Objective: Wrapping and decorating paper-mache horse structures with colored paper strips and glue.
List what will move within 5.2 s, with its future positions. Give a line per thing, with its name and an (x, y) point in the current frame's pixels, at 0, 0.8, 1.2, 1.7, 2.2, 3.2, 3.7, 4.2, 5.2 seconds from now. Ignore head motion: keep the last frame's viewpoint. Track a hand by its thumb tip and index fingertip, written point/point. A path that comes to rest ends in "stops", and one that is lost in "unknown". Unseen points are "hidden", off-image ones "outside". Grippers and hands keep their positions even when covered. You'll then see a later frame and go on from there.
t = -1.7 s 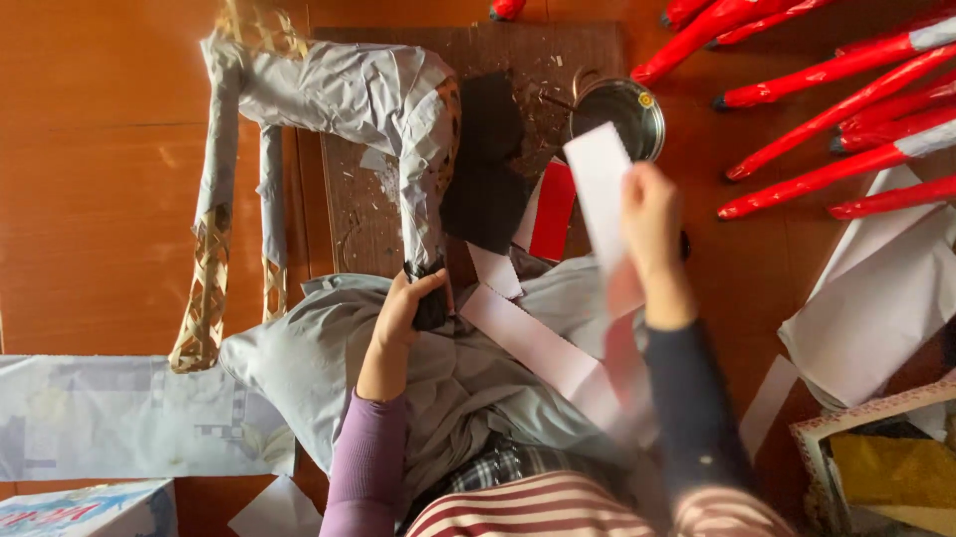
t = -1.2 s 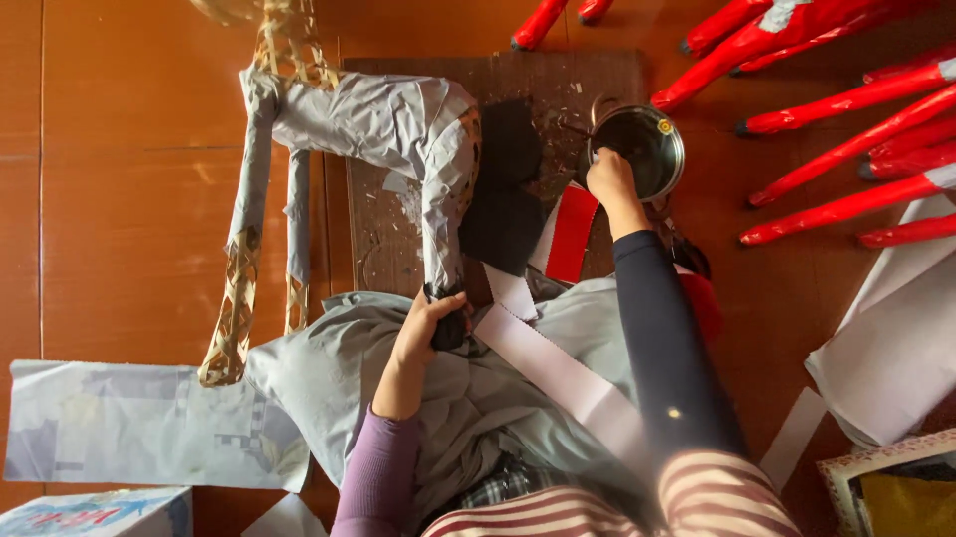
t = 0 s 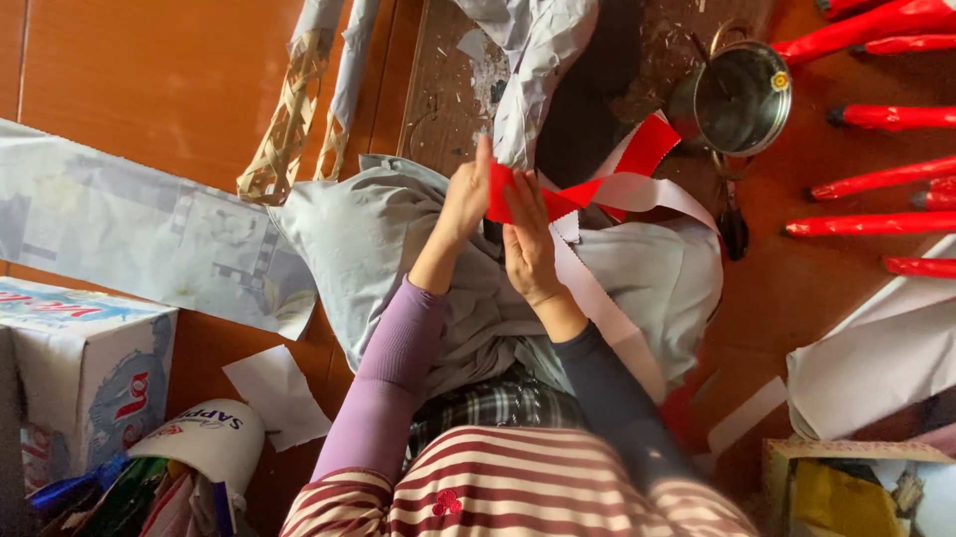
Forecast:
paper-mache horse with bamboo frame: (523, 30) (537, 29) (537, 29) (545, 42) (542, 45) (536, 48) (538, 31) outside outside
red paper strip with white back: (612, 191) (612, 193) (601, 215) (606, 209) (600, 183) (623, 185) (583, 187) (492, 11) (606, 154)
left hand: (490, 148)/(500, 163) (483, 179)/(490, 177) (480, 178)/(487, 188) (490, 190)/(492, 171) (533, 199)/(522, 178) (490, 171)/(520, 170) (497, 185)/(435, 136) (575, 87)/(587, 57) (524, 185)/(506, 165)
right hand: (508, 218)/(506, 185) (553, 218)/(540, 222) (557, 208)/(563, 191) (560, 204)/(563, 193) (558, 225)/(547, 234) (495, 164)/(488, 167) (500, 162)/(495, 167) (482, 197)/(529, 159) (547, 193)/(532, 197)

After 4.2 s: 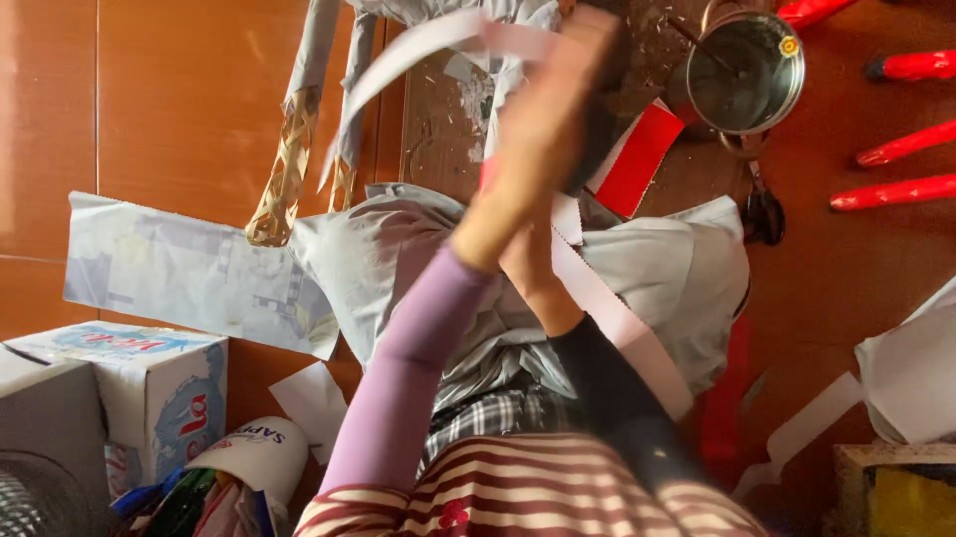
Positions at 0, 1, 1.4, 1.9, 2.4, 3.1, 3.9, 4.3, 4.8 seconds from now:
paper-mache horse with bamboo frame: (471, 15) (479, 15) (474, 12) (470, 15) (464, 5) (458, 6) (470, 2) (454, 1) outside
red paper strip with white back: (463, 30) (601, 150) (572, 165) (451, 159) (594, 149) (524, 166) (469, 123) (569, 126) (519, 137)
left hand: (557, 88)/(562, 58) (526, 190)/(509, 172) (518, 193)/(494, 156) (419, 141)/(347, 115) (576, 175)/(588, 101) (527, 180)/(490, 146) (452, 79)/(392, 25) (583, 157)/(572, 52) (531, 155)/(485, 104)
right hand: (485, 206)/(524, 164) (554, 195)/(540, 200) (498, 154)/(490, 169) (503, 173)/(500, 162) (572, 170)/(577, 142) (550, 168)/(537, 175) (496, 154)/(505, 132) (544, 135)/(553, 125) (547, 151)/(535, 162)

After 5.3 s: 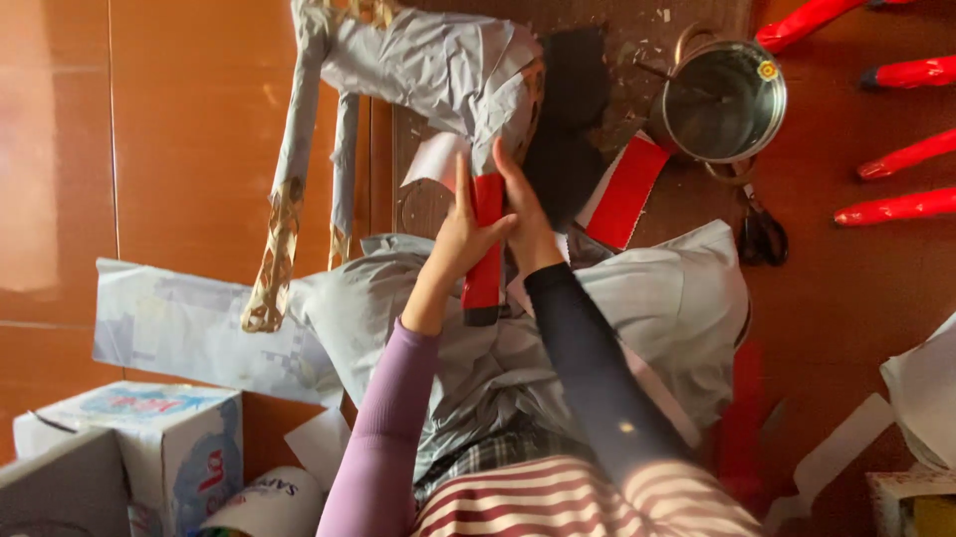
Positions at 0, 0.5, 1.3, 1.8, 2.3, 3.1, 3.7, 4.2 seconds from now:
paper-mache horse with bamboo frame: (426, 63) (423, 65) (429, 73) (429, 71) (433, 78) (439, 80) (471, 73) (490, 52)
red paper strip with white back: (484, 216) (567, 131) (529, 198) (486, 250) (472, 264) (505, 287) stops
black paper sheet: (565, 157) (565, 157) (565, 157) (565, 157) (565, 157) (560, 186) (612, 282) (524, 397)
left hand: (517, 225)/(462, 161) (508, 217)/(510, 172) (500, 238)/(463, 189) (507, 238)/(466, 191) (497, 265)/(497, 249) (222, 363)/(199, 352) (276, 254)/(289, 238) (460, 292)/(461, 282)
right hand: (497, 142)/(468, 157) (541, 160)/(518, 141) (521, 138)/(538, 135) (501, 137)/(567, 100) (514, 132)/(555, 108) (579, 144)/(591, 121) (630, 256)/(631, 231) (603, 316)/(629, 293)

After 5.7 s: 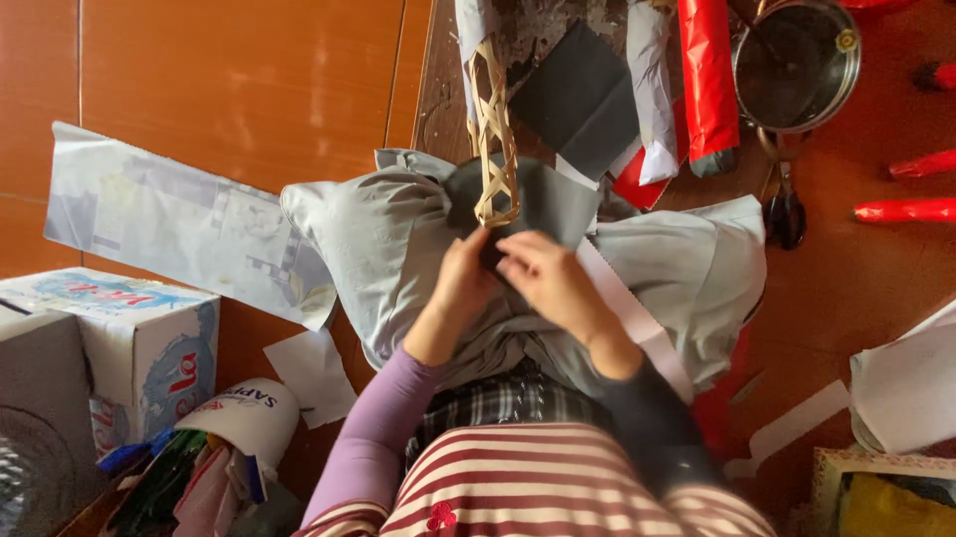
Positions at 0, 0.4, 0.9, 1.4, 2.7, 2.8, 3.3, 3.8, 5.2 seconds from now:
paper-mache horse with bamboo frame: (575, 15) (575, 15) (575, 15) (575, 15) (464, 26) (461, 25) (460, 22) (467, 16) outside
black paper sheet: (530, 201) (512, 237) (469, 203) (473, 193) (502, 195) (503, 194) (507, 193) (498, 184) (477, 180)
red paper strip with white back: (635, 321) (635, 321) (635, 321) (635, 321) (635, 321) (635, 321) (635, 321) (635, 321) (772, 261)
left hand: (486, 226)/(503, 231) (450, 212)/(479, 209) (428, 206)/(473, 196) (492, 220)/(480, 195) (509, 156)/(472, 107) (512, 159)/(479, 113) (515, 160)/(498, 122) (503, 146)/(500, 121) (497, 146)/(496, 145)
right hand: (501, 271)/(502, 247) (575, 213)/(590, 165) (531, 258)/(517, 239) (510, 177)/(523, 174) (495, 155)/(499, 156) (528, 141)/(522, 143) (513, 192)/(525, 176) (513, 174)/(533, 141) (711, 188)/(708, 178)

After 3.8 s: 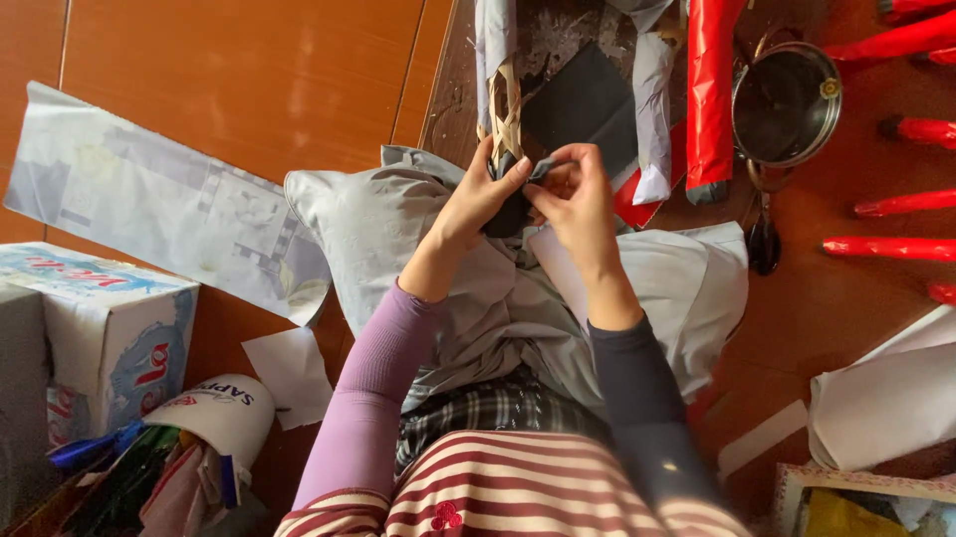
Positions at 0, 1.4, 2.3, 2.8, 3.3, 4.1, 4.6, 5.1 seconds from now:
paper-mache horse with bamboo frame: (500, 30) outside outside outside outside outside outside outside
black paper sheet: (515, 197) (490, 191) (499, 191) (496, 190) (484, 210) (508, 208) (496, 212) (499, 217)
red paper strip with white back: (560, 276) (684, 287) (724, 178) (640, 206) (590, 196) (629, 203) (620, 204) (612, 214)
left hand: (525, 160)/(518, 135) (514, 159)/(512, 158) (522, 157)/(527, 146) (492, 119)/(512, 118) (414, 191)/(455, 189) (461, 181)/(466, 189) (468, 190)/(472, 167) (514, 195)/(491, 156)
right hand: (530, 188)/(551, 158) (716, 217)/(714, 208) (743, 114)/(732, 91) (538, 184)/(526, 149) (495, 190)/(469, 163) (543, 178)/(541, 164) (525, 180)/(530, 164) (533, 212)/(526, 231)

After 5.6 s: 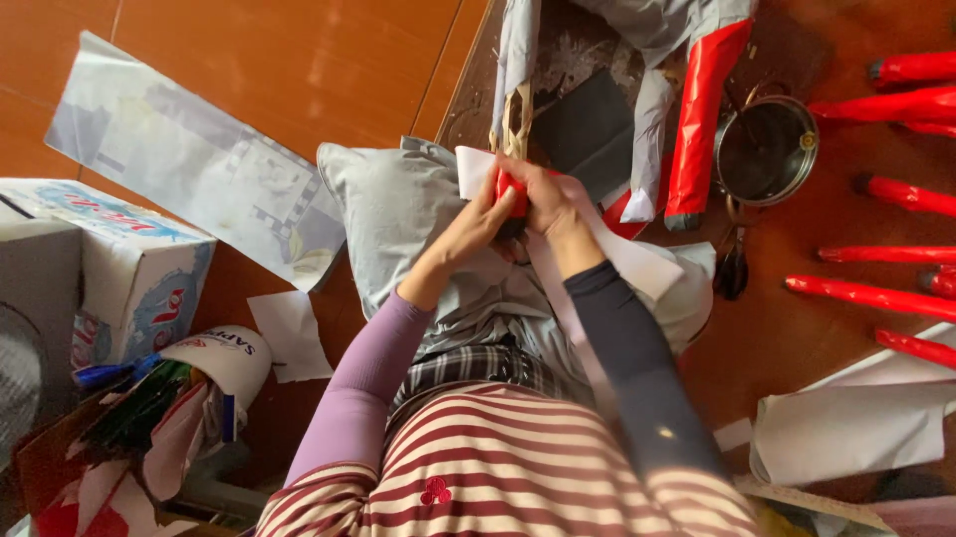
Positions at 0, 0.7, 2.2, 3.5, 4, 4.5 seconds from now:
paper-mache horse with bamboo frame: (642, 22) (650, 2) (644, 21) (648, 11) (641, 10) (640, 9)
red paper strip with white back: (590, 216) (452, 138) (681, 174) (475, 133) (444, 133) (437, 128)
left hand: (513, 194)/(504, 157) (476, 157)/(466, 114) (547, 156)/(542, 111) (494, 152)/(446, 104) (365, 106)/(313, 58) (449, 124)/(449, 129)
right hand: (501, 155)/(491, 171) (507, 156)/(498, 158) (569, 160)/(568, 135) (505, 142)/(501, 133) (501, 147)/(503, 140) (494, 150)/(495, 142)

